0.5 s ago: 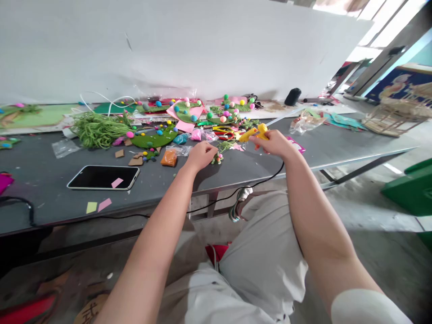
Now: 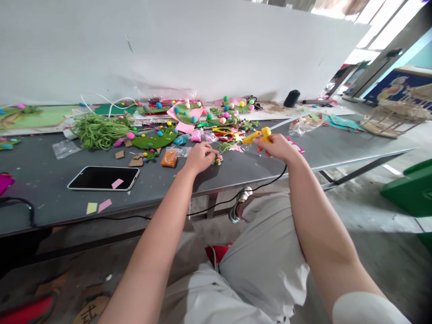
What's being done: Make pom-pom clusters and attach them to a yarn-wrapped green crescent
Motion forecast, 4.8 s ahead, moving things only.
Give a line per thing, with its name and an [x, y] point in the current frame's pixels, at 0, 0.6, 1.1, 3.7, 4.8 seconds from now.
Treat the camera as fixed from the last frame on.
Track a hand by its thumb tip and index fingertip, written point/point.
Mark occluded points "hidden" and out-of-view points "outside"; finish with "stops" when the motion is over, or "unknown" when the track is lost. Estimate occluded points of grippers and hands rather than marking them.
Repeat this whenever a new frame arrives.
small green ornament with colored balls: [219, 159] [218, 161] [216, 159] [218, 87] hidden
left hand: [212, 154]/[218, 154] [211, 154]/[218, 155] [206, 153]/[214, 146] unknown
right hand: [253, 141]/[260, 149] [260, 140]/[266, 148] [257, 142]/[266, 146] [219, 91]/[229, 77] [212, 124]/[216, 115]

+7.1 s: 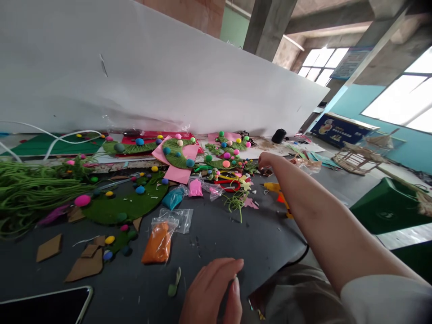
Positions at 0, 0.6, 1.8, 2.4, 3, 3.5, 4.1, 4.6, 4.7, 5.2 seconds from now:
plain green yarn star: hidden [225, 218] [204, 247] stops
bag of orange clay: [159, 243] [159, 243] [162, 262] [166, 295] [164, 307] [162, 311] [164, 302] [155, 282] [156, 280] [150, 265]
right hand: [256, 166]/[258, 163] [229, 229]/[216, 212] [207, 252]/[200, 243] [195, 281]/[188, 278] [189, 297]/[180, 283] [183, 321]/[179, 297] [181, 294]/[175, 295] [199, 249]/[208, 257] [193, 262]/[197, 262] [198, 250]/[193, 245]

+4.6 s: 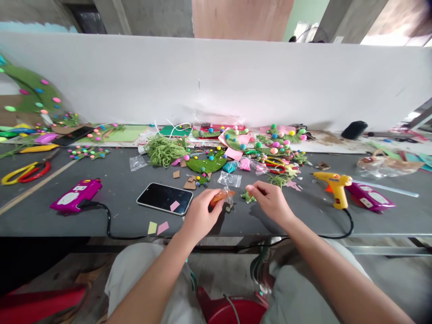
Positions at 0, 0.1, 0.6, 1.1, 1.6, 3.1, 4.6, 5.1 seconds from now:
left hand: [220, 201]/[223, 193] [219, 200]/[222, 193] [215, 196]/[217, 180] [217, 199]/[217, 180] [217, 199]/[217, 180] [220, 200]/[218, 182] [221, 201]/[220, 180] [262, 232]/[273, 213]
right hand: [246, 187]/[250, 197] [242, 192]/[244, 197] [246, 188]/[242, 188] [251, 185]/[248, 190] [249, 191]/[249, 192] [282, 198]/[273, 195] [277, 208]/[271, 197] [279, 214]/[273, 201]

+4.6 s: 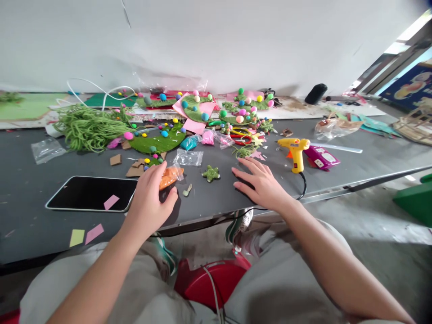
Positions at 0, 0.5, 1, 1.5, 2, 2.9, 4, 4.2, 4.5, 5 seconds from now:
left hand: [175, 187]/[170, 161] [223, 212]/[234, 190] [222, 210]/[236, 196] [220, 210]/[233, 194] stops
right hand: [239, 183]/[234, 172] [241, 189]/[236, 176] [246, 188]/[239, 176] [246, 189]/[239, 183] [230, 168]/[224, 166] [229, 175]/[224, 169] [236, 173]/[228, 165] [238, 175]/[231, 166] [235, 176]/[227, 168] [233, 176]/[226, 172]

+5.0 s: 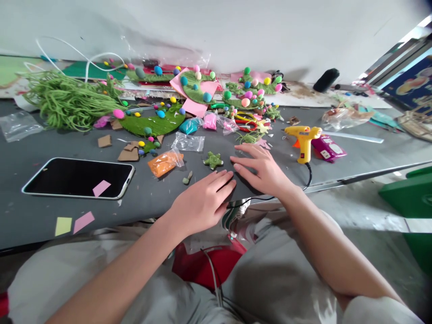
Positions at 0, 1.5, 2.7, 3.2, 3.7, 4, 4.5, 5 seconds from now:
bag of pink clay: [210, 121] [210, 121] [192, 142] [192, 145] [197, 149] [195, 151] stops
left hand: [223, 199]/[236, 182] [224, 202]/[235, 184] [192, 142]/[192, 134] [190, 145]/[193, 140] [195, 154]/[198, 143] [197, 153]/[195, 141] [190, 147]/[190, 140] [193, 151]/[193, 143]
right hand: [237, 164]/[229, 159] [240, 137]/[234, 132] [194, 147]/[192, 110] [204, 136]/[206, 143] [198, 155]/[197, 144] [194, 155]/[199, 151] [215, 126]/[222, 135] [215, 132]/[219, 134]

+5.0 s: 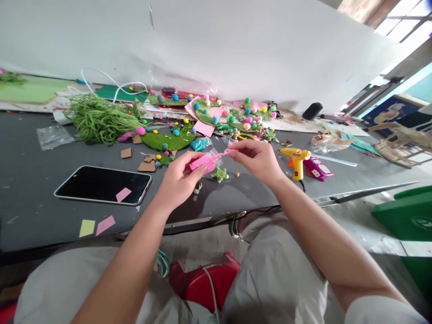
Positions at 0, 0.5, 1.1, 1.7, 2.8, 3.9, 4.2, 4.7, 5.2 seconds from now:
bag of pink clay: [204, 163] [203, 163] [204, 162] [201, 164] [186, 158] stops
small pink clay ball: [227, 151] [230, 148] hidden hidden [231, 159] [244, 159] [241, 154] [238, 159] [233, 161]
left hand: [209, 165]/[208, 159] [209, 166]/[208, 159] [212, 166]/[209, 158] [214, 168]/[210, 161] [193, 157]/[190, 153] [213, 210]/[226, 204] [212, 210]/[224, 205] stops
right hand: [229, 152]/[230, 153] [232, 150]/[231, 147] [227, 170]/[218, 157] [221, 182]/[207, 163] [230, 157]/[230, 164] [245, 159]/[244, 160] [243, 155]/[241, 157] [237, 160]/[233, 154] [239, 166]/[230, 163]

